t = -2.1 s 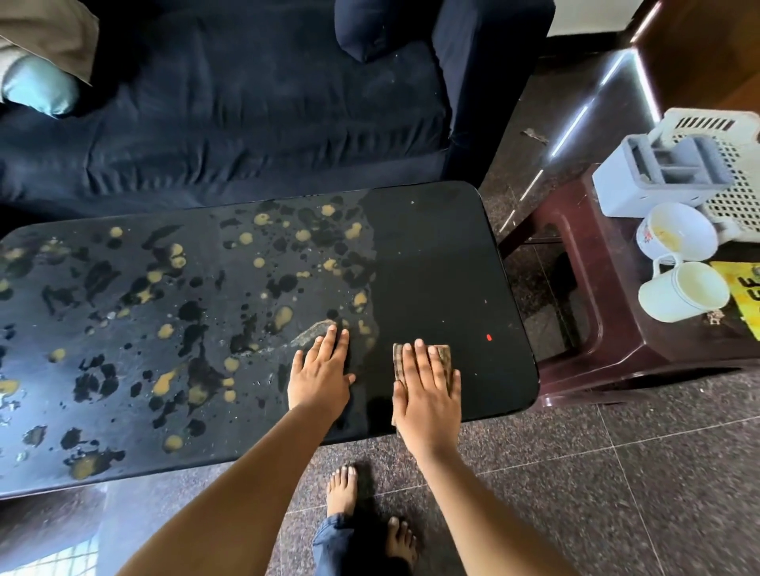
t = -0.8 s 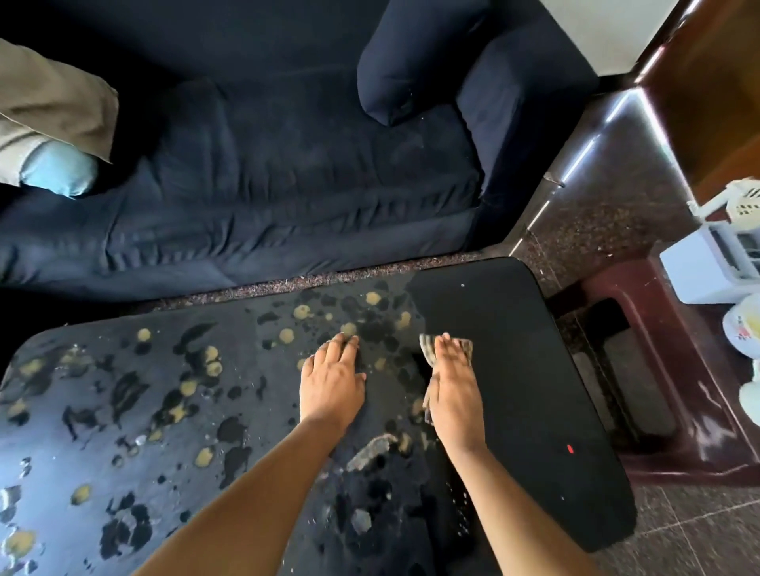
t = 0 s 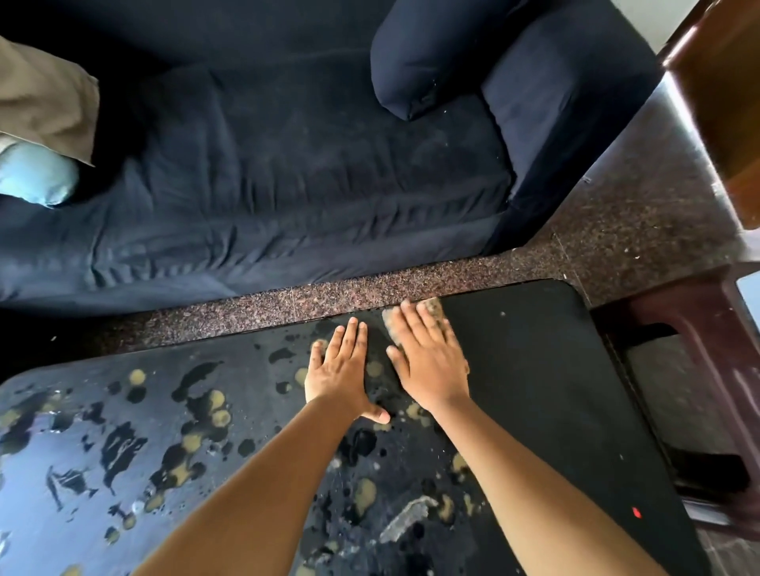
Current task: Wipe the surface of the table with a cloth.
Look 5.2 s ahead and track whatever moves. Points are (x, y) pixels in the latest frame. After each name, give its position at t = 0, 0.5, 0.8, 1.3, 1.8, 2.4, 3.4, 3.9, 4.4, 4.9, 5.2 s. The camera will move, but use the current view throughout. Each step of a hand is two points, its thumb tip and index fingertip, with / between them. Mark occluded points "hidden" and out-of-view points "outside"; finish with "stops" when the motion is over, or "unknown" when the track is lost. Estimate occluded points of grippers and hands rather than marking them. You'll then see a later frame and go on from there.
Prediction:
folded brown checked cloth: (422, 333) (412, 340) (414, 332) (416, 336) (446, 376) (454, 407) (481, 456) (471, 483) (463, 525) outside outside
left hand: (388, 417)/(356, 319) (390, 414)/(348, 323) (388, 413)/(346, 324) (388, 412)/(343, 326) (389, 408)/(331, 333) (388, 407)/(320, 339) (373, 463)/(305, 415) (376, 466)/(306, 416) (375, 466)/(308, 420) (385, 561)/(324, 503) (387, 558)/(320, 495)
right hand: (394, 347)/(399, 313) (394, 357)/(395, 321) (383, 340)/(392, 307) (395, 357)/(388, 320) (428, 396)/(422, 358) (422, 417)/(432, 375) (455, 469)/(459, 424) (436, 492)/(448, 444) (435, 558)/(432, 502) outside/(439, 566) outside/(439, 567)

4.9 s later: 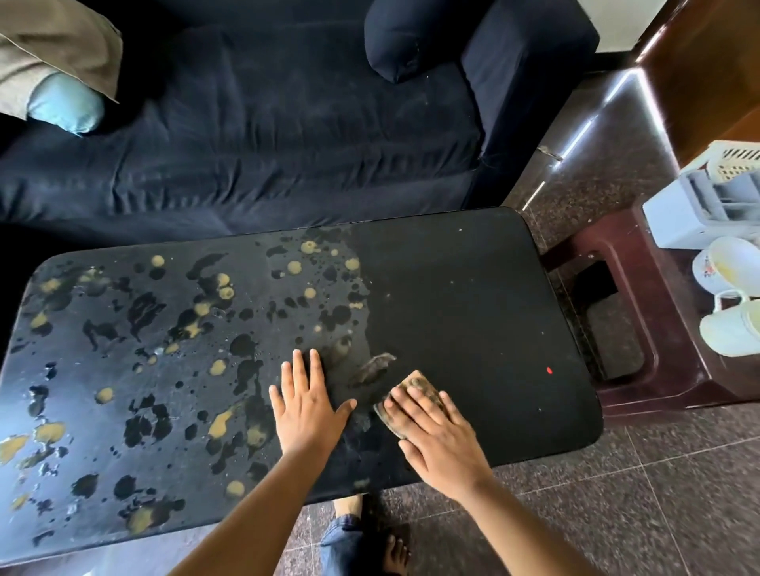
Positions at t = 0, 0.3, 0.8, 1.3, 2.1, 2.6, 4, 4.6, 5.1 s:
folded brown checked cloth: (414, 407) (414, 420) (391, 436) (369, 446) (360, 408) (383, 374) (344, 326) (355, 294) (327, 283)
left hand: (351, 391)/(305, 346) (353, 392)/(302, 344) (351, 392)/(303, 344) (339, 394)/(305, 343) (297, 374)/(281, 332) (294, 351)/(271, 306) (287, 328)/(265, 276) (292, 334)/(258, 259) (290, 336)/(254, 257)
right hand: (405, 442)/(392, 400) (387, 444)/(393, 399) (368, 466)/(369, 420) (353, 485)/(351, 438) (338, 430)/(347, 389) (354, 373)/(376, 345) (325, 346)/(329, 310) (322, 297)/(343, 271) (304, 304)/(308, 270)

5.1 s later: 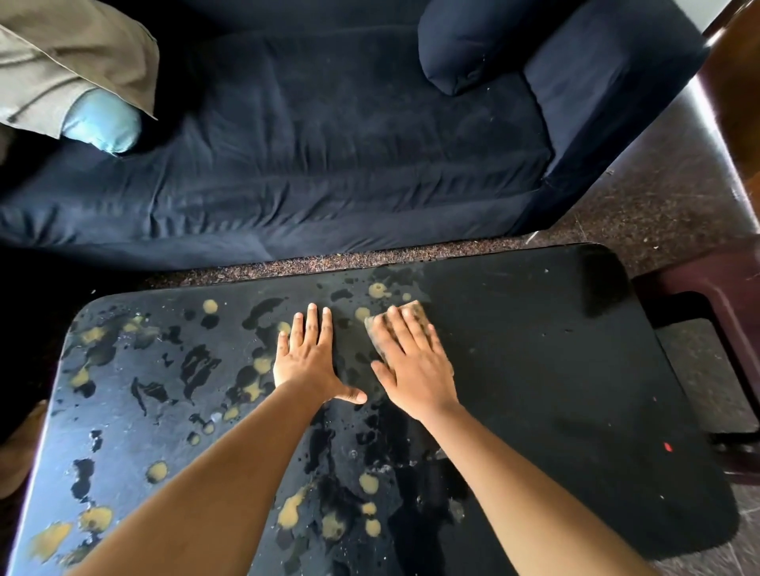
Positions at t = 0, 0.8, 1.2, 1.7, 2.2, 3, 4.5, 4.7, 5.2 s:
folded brown checked cloth: (404, 336) (412, 302) (402, 293) (387, 288) (369, 298) (344, 294) (381, 356) (364, 374) (394, 376)
left hand: (364, 399)/(321, 304) (363, 399)/(322, 299) (365, 399)/(323, 297) (358, 383)/(318, 287) (358, 383)/(315, 286) (351, 376)/(297, 294) (312, 376)/(280, 293) stops
right hand: (378, 361)/(380, 319) (378, 315)/(396, 278) (371, 305)/(386, 267) (367, 309)/(368, 271) (352, 321)/(348, 282) (322, 314)/(324, 275) (349, 363)/(371, 330) (350, 406)/(346, 361) (368, 393)/(386, 354)

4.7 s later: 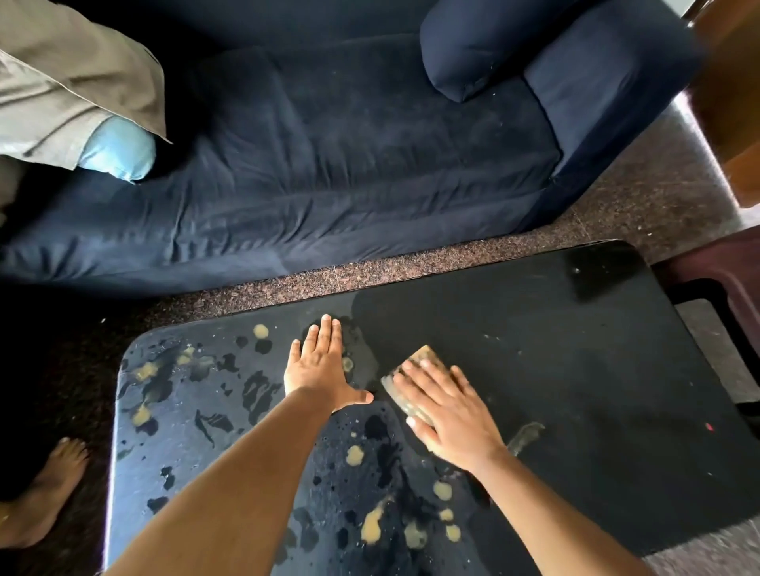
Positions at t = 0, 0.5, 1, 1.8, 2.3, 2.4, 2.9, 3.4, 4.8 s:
folded brown checked cloth: (423, 385) (451, 384) (443, 407) (471, 435) (472, 453) (435, 470) (430, 505) (426, 539) outside
left hand: (373, 393)/(332, 315) (371, 394)/(332, 314) (371, 387)/(334, 328) (365, 485)/(328, 426) (365, 489)/(330, 424) (365, 490)/(331, 423) (364, 492)/(331, 426) (361, 490)/(330, 428) (321, 520)/(297, 449)
right hand: (413, 417)/(404, 374) (429, 403)/(440, 364) (414, 422)/(429, 380) (447, 454)/(458, 411) (443, 474)/(457, 429) (407, 496)/(416, 444) (406, 538)/(411, 480) outside/(407, 519) outside/(350, 559)

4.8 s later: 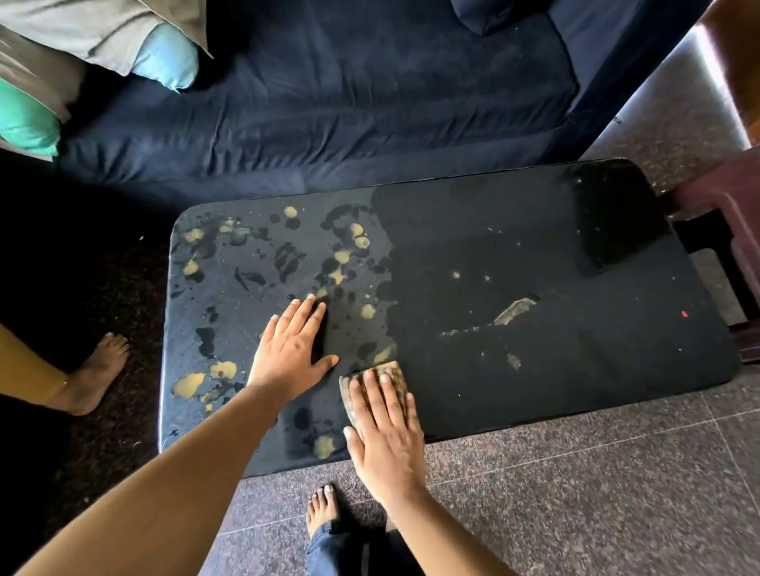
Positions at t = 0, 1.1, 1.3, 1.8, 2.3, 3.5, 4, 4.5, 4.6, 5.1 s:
folded brown checked cloth: (375, 399) (399, 333) (357, 335) (353, 318) (354, 305) (350, 259) (358, 248) (348, 240) (358, 243) (379, 224)
left hand: (337, 351)/(319, 295) (318, 369)/(291, 282) (319, 368)/(291, 283) (318, 367)/(288, 282) (318, 367)/(287, 281) (305, 334)/(282, 246) (303, 333)/(283, 242) (305, 333)/(283, 237) (305, 332)/(284, 237) (302, 321)/(286, 230)
right hand: (351, 431)/(360, 381) (371, 341)/(395, 312) (335, 362)/(340, 320) (337, 340)/(342, 301) (339, 329)/(339, 291) (324, 277)/(339, 241) (336, 265)/(348, 229) (328, 258)/(337, 223) (343, 261)/(347, 225) (357, 236)/(370, 202)

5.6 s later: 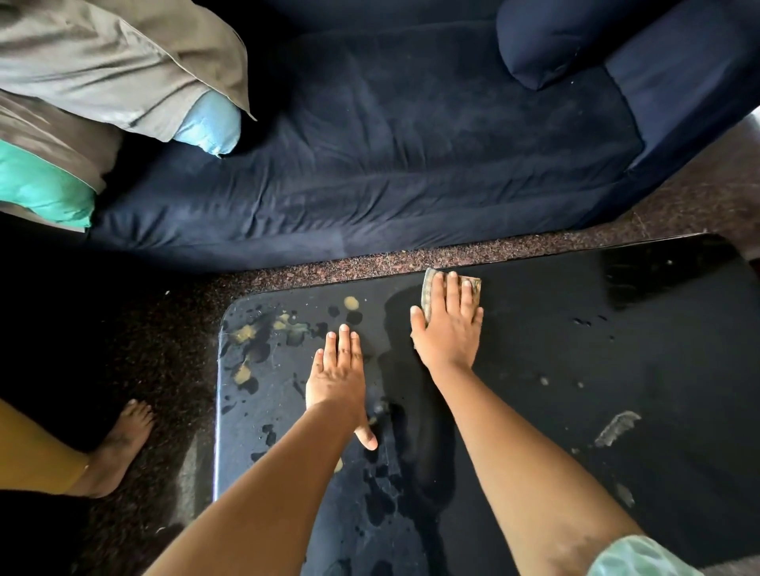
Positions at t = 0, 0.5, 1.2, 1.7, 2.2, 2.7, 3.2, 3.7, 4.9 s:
folded brown checked cloth: (450, 300) (434, 288) (388, 312) (385, 306) (394, 309) (395, 321) (358, 346) (354, 313) (371, 387)
left hand: (371, 443)/(349, 329) (373, 444)/(349, 327) (375, 441)/(344, 329) (378, 437)/(333, 334) (349, 442)/(304, 343) (341, 436)/(305, 342) (337, 431)/(306, 342) stops
right hand: (418, 309)/(441, 275) (399, 296)/(422, 262) (373, 336)/(372, 294) (368, 325)/(368, 286) (370, 321)/(384, 284) (361, 333)/(384, 297) (333, 371)/(342, 328) (336, 332)/(336, 293) (361, 419)/(350, 374)

